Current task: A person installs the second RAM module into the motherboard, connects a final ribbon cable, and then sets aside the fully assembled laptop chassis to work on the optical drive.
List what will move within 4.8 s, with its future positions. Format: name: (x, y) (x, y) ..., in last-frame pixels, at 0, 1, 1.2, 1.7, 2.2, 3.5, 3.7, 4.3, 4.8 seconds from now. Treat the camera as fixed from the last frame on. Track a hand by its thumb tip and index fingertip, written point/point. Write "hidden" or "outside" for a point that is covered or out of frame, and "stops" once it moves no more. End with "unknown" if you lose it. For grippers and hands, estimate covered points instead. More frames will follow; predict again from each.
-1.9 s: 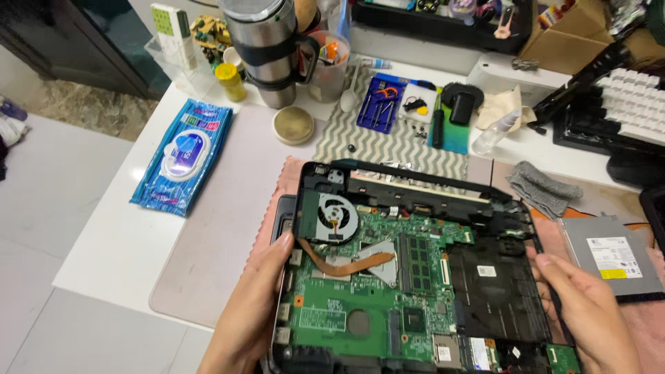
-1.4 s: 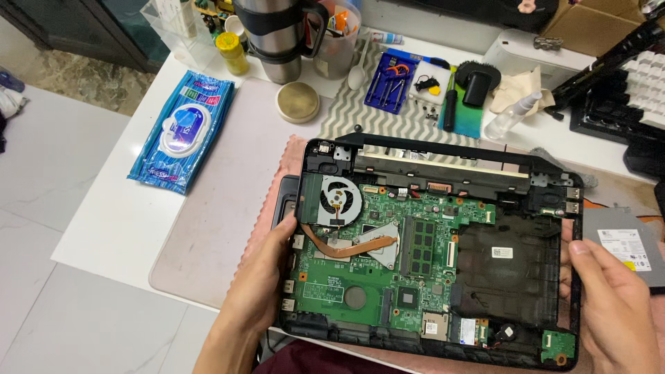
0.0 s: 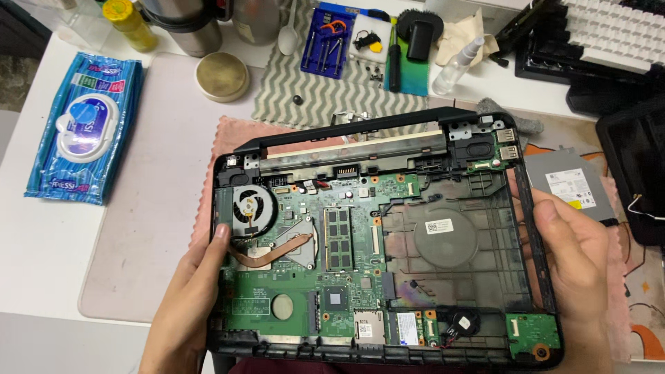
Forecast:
laptop base chassis with green motherboard: (376, 247) (369, 246) (368, 246) (366, 232) (361, 234) (80, 198) (82, 197) (91, 190) (91, 190)
black laptop palmrest cover: (210, 193) (210, 193) (210, 193) (210, 193) (210, 193) (210, 193) (210, 193) (334, 245) (326, 245)
left hand: (226, 231)/(255, 220) (225, 232)/(234, 205) (225, 230)/(241, 206) (221, 230)/(239, 215) (209, 230)/(239, 226) outside/(10, 277) outside/(35, 293) (64, 307)/outside (237, 260)/(205, 230)
right hand: (543, 212)/(512, 184) (539, 220)/(512, 185) (539, 221)/(511, 186) (528, 215)/(509, 181) (503, 203)/(483, 195) (477, 204)/(457, 202) (465, 210)/(460, 205) (438, 217)/(460, 231) (477, 200)/(465, 193)

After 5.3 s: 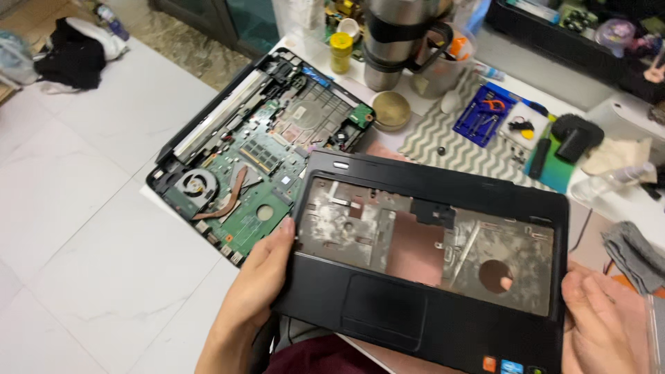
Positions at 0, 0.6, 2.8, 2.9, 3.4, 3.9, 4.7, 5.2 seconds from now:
black laptop palmrest cover: (426, 265) (250, 156) (269, 154) stops
silver optical drive: (658, 332) hidden outside outside (532, 251) (505, 237) (506, 232) (510, 249)
thin metal precision screwdriver: hidden hidden (586, 355) (586, 355) (586, 355) (543, 332) (585, 279) (574, 278)
left hand: (291, 225)/(322, 240) (158, 233)/(192, 220) unknown
right hand: (570, 276)/(547, 260) (529, 272)/(503, 257) outside outside (590, 329)/(599, 313) (534, 357)/(550, 329) (555, 264)/(552, 254) (551, 266)/(547, 257)

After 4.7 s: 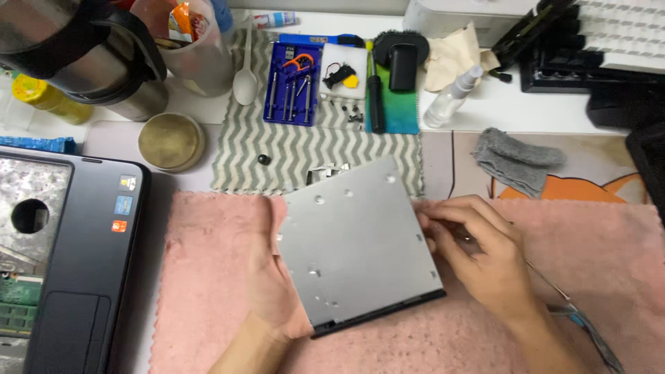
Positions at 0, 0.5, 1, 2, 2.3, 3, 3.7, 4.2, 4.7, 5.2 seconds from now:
silver optical drive: (359, 247) (371, 271) (383, 316) (405, 352) (404, 350) (404, 346) (405, 339) (403, 332) (378, 319) (373, 302)
thin metal precision screwdriver: (468, 238) (459, 241) (458, 203) hidden hidden hidden hidden (446, 168) stops
thin metal precision screwdriver: (287, 99) (287, 99) (287, 99) (287, 99) (287, 99) (287, 99) (287, 99) (287, 99) (285, 101) (275, 88)
bunch of white ribbon cables: (327, 172) (327, 172) (327, 172) (327, 172) (331, 185) (338, 194) (327, 167) stops
left hand: (273, 202)/(326, 188) (299, 222)/(362, 212) (348, 269)/(343, 297) (421, 308)/(435, 322) (425, 301)/(439, 316) (421, 292)/(438, 310) (416, 284)/(436, 302) (371, 256)/(399, 281) (313, 224)/(405, 224) (312, 224)/(396, 219)
right hand: (436, 228)/(428, 219) (435, 228)/(427, 222) (471, 212)/(461, 205) (377, 197)/(365, 177) (337, 184)/(323, 163) (330, 191)/(320, 183) (330, 180)/(313, 148) (293, 101)/(295, 85) (280, 116)/(288, 80) (284, 72)/(295, 71)

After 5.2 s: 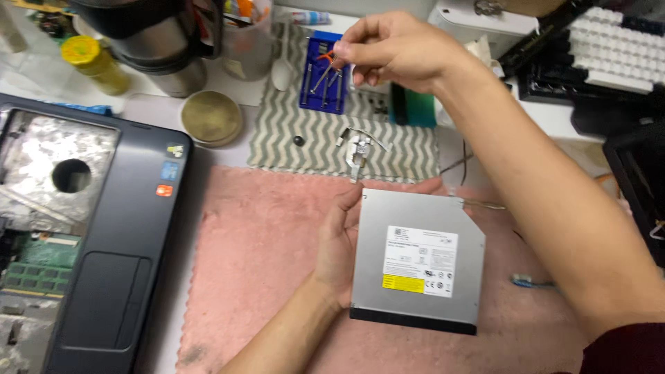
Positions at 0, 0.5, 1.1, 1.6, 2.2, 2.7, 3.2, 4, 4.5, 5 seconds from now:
silver optical drive: (419, 260) (405, 289) (408, 283) (413, 291) (409, 294) (408, 293) (409, 295) (411, 285) (409, 282) (409, 279)
thin metal precision screwdriver: (325, 73) (491, 211) (499, 197) (538, 194) (489, 232) (475, 234) (469, 231) (462, 224) (460, 223) (462, 219)
left hand: (366, 189)/(436, 189) (385, 205)/(430, 229) (392, 213)/(423, 203) (415, 234)/(434, 210) (404, 216)/(424, 210) (403, 212)/(422, 208) (403, 213)/(421, 208) (408, 210)/(418, 202) (403, 208)/(410, 203) (396, 200)/(403, 194)
right hand: (337, 58)/(344, 59) (478, 218)/(481, 209) (486, 197)/(480, 185) (543, 198)/(520, 199) (472, 232)/(488, 231) (462, 233)/(473, 233) (472, 231)/(458, 225) (447, 225)/(455, 208) (462, 220)/(454, 213) (453, 218)/(459, 209)

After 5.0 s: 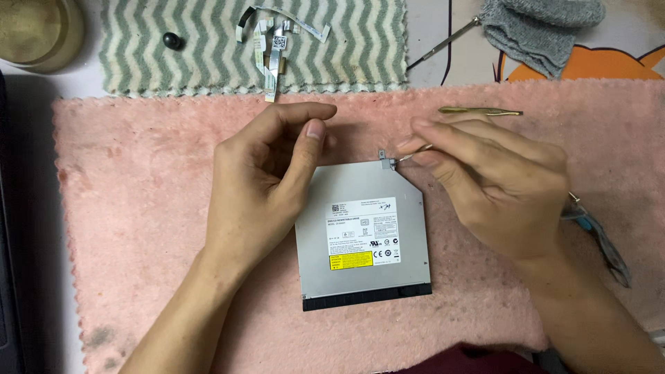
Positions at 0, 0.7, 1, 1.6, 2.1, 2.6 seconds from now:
thin metal precision screwdriver: (424, 150) (432, 146) (433, 149) (358, 117) (298, 168) (281, 177)
left hand: (317, 132)/(333, 119) (283, 137)/(313, 116) (290, 152)/(302, 152) (286, 152)/(291, 150) (264, 145)/(244, 149) (264, 146)/(248, 147)
right hand: (415, 148)/(421, 134) (426, 142)/(438, 125) (433, 149)/(450, 122) (369, 117)/(385, 89) (294, 173)/(290, 154) (279, 184)/(268, 166)

